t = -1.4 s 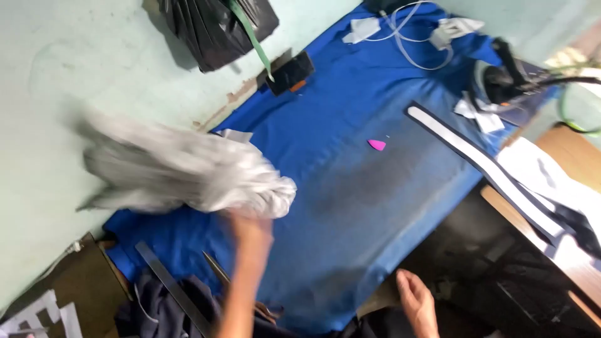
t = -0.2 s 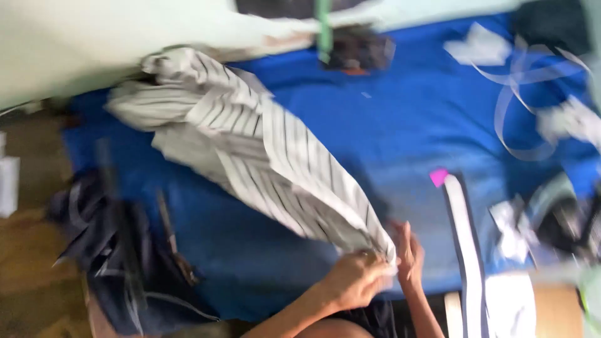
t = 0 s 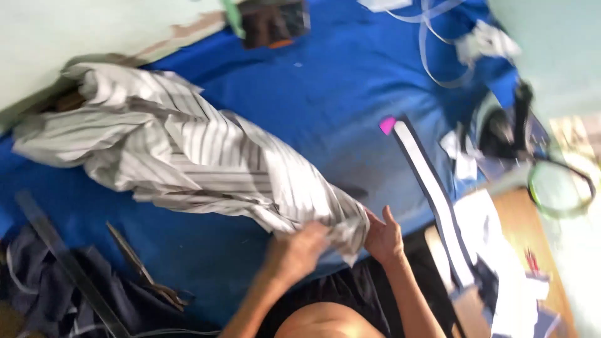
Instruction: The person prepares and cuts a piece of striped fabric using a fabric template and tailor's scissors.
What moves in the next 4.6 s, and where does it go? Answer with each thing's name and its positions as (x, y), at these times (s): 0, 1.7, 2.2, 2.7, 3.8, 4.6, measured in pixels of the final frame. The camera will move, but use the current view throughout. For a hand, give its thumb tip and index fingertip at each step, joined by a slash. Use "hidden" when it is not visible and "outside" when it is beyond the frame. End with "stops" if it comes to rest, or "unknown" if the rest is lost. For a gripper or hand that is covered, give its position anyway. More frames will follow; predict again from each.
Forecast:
white striped fabric: (207, 164) (189, 154) (210, 197) (225, 218) (200, 238) (228, 233)
left hand: (323, 251)/(323, 245) (48, 117)/(43, 103) (127, 295)/(120, 280) (186, 300)/(184, 291) (39, 322)/(69, 310) (143, 255)/(122, 254)
right hand: (386, 207)/(358, 211) (355, 179)/(362, 164) (375, 196)/(375, 196) (403, 213)/(415, 199) (440, 182)/(439, 182) (399, 190)/(399, 181)

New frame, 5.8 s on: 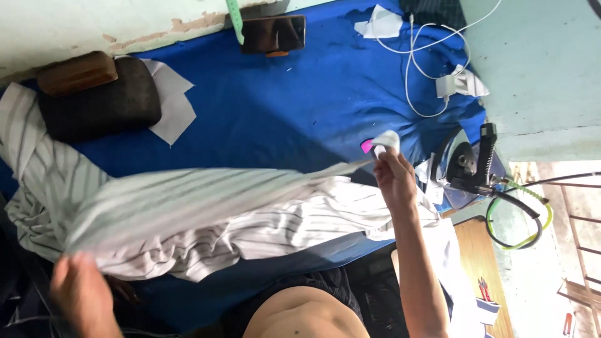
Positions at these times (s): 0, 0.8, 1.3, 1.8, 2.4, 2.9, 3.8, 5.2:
white striped fabric: (202, 216) (200, 246) (212, 213) (203, 150) (197, 164) stops
tailor's scissors: hidden hidden hidden hidden (104, 277) (105, 280) (205, 296) (87, 276)
left hand: (86, 254)/(90, 258) (133, 284)/(132, 277) (164, 206)/(163, 209) (34, 202)/(33, 183) (126, 287)/(122, 278) (132, 299)/(113, 289) (196, 324)/(191, 335) (113, 278)/(123, 291)
right hand: (381, 154)/(381, 155) (341, 264)/(366, 264) (361, 163)/(356, 166) (376, 214)/(359, 218) (301, 255)/(306, 264) (308, 247)/(308, 263) (308, 244)/(310, 259) unknown

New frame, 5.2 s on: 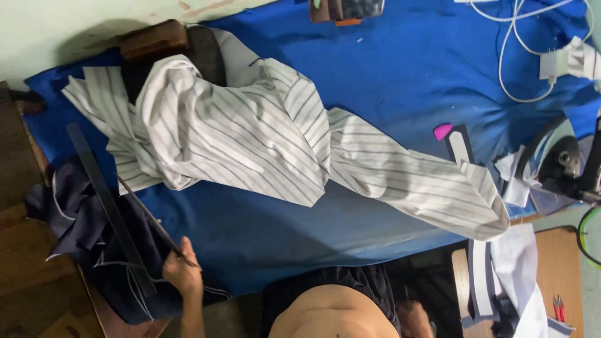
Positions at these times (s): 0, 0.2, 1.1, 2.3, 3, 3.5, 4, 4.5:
white striped fabric: (263, 141) (263, 141) (294, 190) (315, 120) (271, 147) (258, 156) (247, 158) (264, 136)
tailor's scissors: (165, 235) (147, 227) hidden (164, 235) stops
left hand: (184, 239)/(191, 252) (166, 227)/(176, 246) (159, 108)/(146, 93) (98, 112)/(111, 106) (9, 140)/(17, 115) (136, 244)/(130, 245) (220, 209)/(202, 200) (216, 206)/(208, 205)

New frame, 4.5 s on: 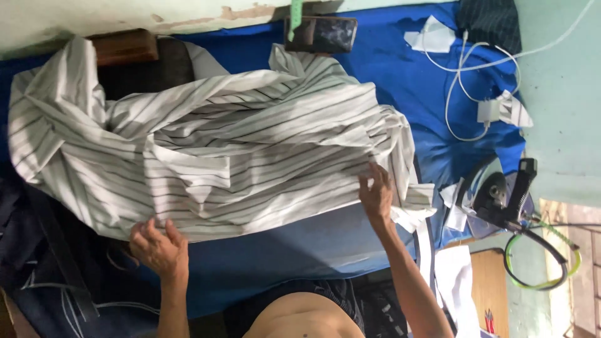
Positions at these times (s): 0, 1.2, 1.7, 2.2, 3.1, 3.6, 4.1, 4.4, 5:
white striped fabric: (225, 150) (202, 136) (223, 171) (235, 178) (240, 181) (234, 172) (234, 170) (240, 181) (243, 189)
right hand: (364, 173)/(370, 162) (416, 173)/(428, 167) (353, 228)/(351, 214) (351, 237)/(367, 225) (361, 221)/(367, 217) (343, 149)/(359, 155) (343, 187)/(343, 180) (344, 199)/(347, 189) (348, 244)/(350, 236)

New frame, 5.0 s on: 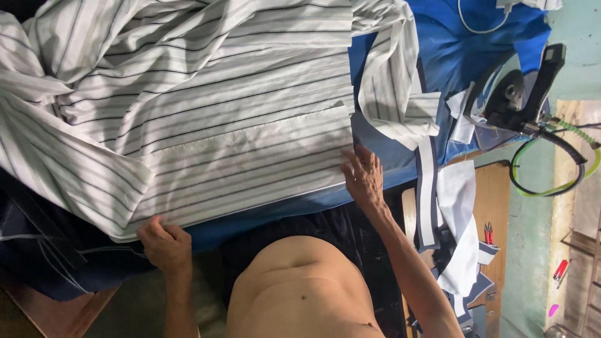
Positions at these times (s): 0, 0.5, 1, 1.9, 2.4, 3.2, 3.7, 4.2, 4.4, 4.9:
dark navy fabric template: (481, 289) (481, 289) (481, 289) (481, 289) (481, 289) (481, 289) (481, 289) (481, 289) (481, 289) (460, 309)
left hand: (164, 227)/(158, 218) (192, 189)/(185, 176) (274, 187)/(279, 169) (185, 197)/(184, 184) (194, 164)/(203, 154) (221, 189)/(229, 178) (175, 185)/(174, 166) (212, 164)/(220, 153) (259, 169)/(268, 164) (273, 172)/(281, 170)
right hand: (341, 165)/(343, 155) (360, 154)/(349, 148) (291, 167)/(290, 148) (329, 211)/(334, 190) unknown

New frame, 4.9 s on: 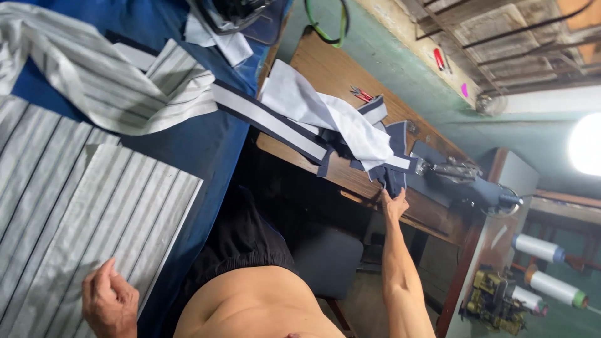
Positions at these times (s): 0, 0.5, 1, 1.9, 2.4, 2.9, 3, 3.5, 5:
dark navy fabric template: (393, 171) (425, 177) (229, 232) (51, 307) (33, 305) (42, 289) (38, 288) (47, 280) (20, 298)
left hand: (103, 272)/(110, 261) (103, 266)/(107, 256) (159, 264)/(101, 252) (83, 312)/(75, 326) (72, 304)/(74, 312) (85, 298)/(92, 306) (87, 295)/(92, 304) (97, 300)/(101, 310) (142, 272)/(142, 256)
right hand: (384, 186)/(402, 186) (466, 170)/(460, 165) (302, 194)/(296, 178) (157, 205)/(159, 194) (125, 192)/(148, 183) (130, 178)/(141, 169) (130, 174)/(141, 166) (163, 194)/(179, 181) (113, 190)/(84, 186)

